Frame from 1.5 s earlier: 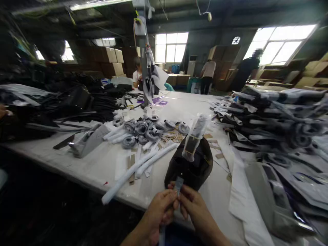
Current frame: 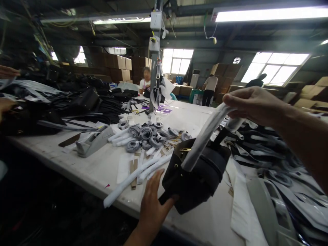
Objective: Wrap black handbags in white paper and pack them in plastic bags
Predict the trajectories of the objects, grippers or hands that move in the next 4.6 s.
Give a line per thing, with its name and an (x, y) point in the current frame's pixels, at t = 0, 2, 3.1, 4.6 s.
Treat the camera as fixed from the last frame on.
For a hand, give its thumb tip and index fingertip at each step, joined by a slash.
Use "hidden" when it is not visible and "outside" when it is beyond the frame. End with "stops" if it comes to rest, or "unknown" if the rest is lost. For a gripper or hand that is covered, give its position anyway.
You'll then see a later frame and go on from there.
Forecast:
black handbag: (195, 174) (196, 171) (192, 170) (196, 167)
translucent plastic strap sleeve: hidden (119, 149) (139, 228) (174, 201)
left hand: (171, 192)/(163, 172) (125, 151)/(122, 149) (148, 226)/(144, 230) (179, 182)/(179, 184)
right hand: (221, 98)/(220, 108) (177, 197)/(173, 200) (178, 193)/(176, 189) (182, 184)/(180, 196)

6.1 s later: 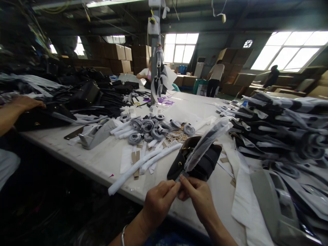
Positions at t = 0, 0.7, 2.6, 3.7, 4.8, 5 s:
translucent plastic strap sleeve: (178, 182) (171, 193) hidden (178, 189) (179, 191) (180, 191)
left hand: (174, 191)/(181, 184) (164, 187)/(168, 186) unknown
right hand: (181, 174)/(179, 188) (182, 174)/(180, 189) (291, 245)/(286, 245) (187, 187)/(181, 190) (180, 184)/(178, 185) (179, 184)/(177, 186)

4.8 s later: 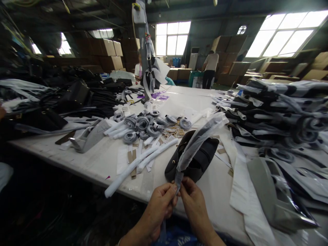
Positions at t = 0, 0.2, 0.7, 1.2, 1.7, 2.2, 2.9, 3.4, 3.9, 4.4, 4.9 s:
black handbag: (192, 159) (192, 158) (192, 158) (192, 158) (191, 159) (190, 163) (201, 187) (202, 189) (204, 192) (202, 191) (196, 187)
translucent plastic strap sleeve: (176, 188) (177, 188) (178, 191) (177, 190) (174, 194) (180, 190) hidden hidden hidden hidden (146, 191)
left hand: (178, 184)/(179, 195) (178, 184)/(179, 195) (179, 185)/(180, 197) (177, 183)/(176, 197) (171, 180)/(179, 192) (181, 183)/(186, 188) (176, 188)/(164, 157) (176, 191)/(167, 166) (166, 163)/(168, 161) (186, 222)/(202, 192) (180, 211)/(198, 203)
right hand: (177, 181)/(175, 181) (176, 181)/(174, 182) (174, 181)/(172, 181) (188, 170)/(168, 180) (195, 182)/(184, 183) (246, 102)/(215, 114) (230, 102)/(245, 119) (256, 149)/(230, 147) (226, 160)/(217, 165) (220, 226)/(210, 190) (216, 218)/(201, 198)

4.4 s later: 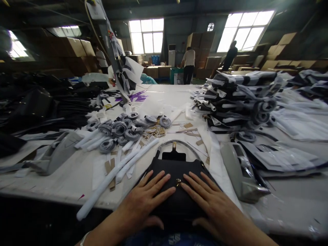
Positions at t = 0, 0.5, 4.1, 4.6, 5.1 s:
white wrapping sheet: hidden hidden (149, 88) (169, 183) (174, 181)
left hand: (163, 223)/(175, 189) (162, 212)/(176, 200) unknown
right hand: (195, 217)/(183, 185) (196, 209)/(180, 194) (155, 86)/(158, 86) (169, 230)/(161, 196) (179, 207)/(169, 192)

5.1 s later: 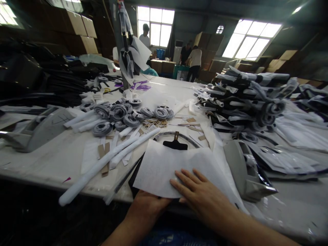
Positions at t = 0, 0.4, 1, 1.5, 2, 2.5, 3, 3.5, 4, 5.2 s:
white wrapping sheet: (177, 172) (179, 174) (180, 176) (180, 175) (180, 174) (179, 176) (179, 171) (177, 164) (175, 164) (175, 167)
left hand: (171, 200)/(179, 189) (167, 203)/(173, 196) (174, 193)/(180, 178) (173, 194)/(178, 181) (172, 194)/(177, 181) (167, 197)/(177, 182) (158, 187)/(170, 177) (165, 164)/(168, 162) (170, 164)/(165, 153) (167, 155)/(171, 154)
right hand: (180, 199)/(170, 182) (182, 202)/(172, 185) (186, 206)/(179, 183) (183, 202)/(176, 183) (183, 205)/(177, 182) (184, 210)/(180, 183) (198, 200)/(192, 177) (195, 167)/(186, 163) (187, 161)/(185, 160) (189, 156)/(182, 156)

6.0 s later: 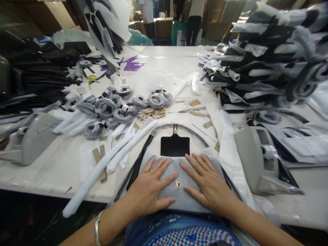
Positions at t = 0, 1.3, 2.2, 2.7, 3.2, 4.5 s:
black handbag: (177, 181) (178, 175) (165, 154) (170, 162) (177, 175) (177, 175)
left hand: (171, 199)/(178, 175) (174, 205)/(173, 179) unknown
right hand: (188, 187)/(181, 166) (183, 191)/(172, 186) unknown

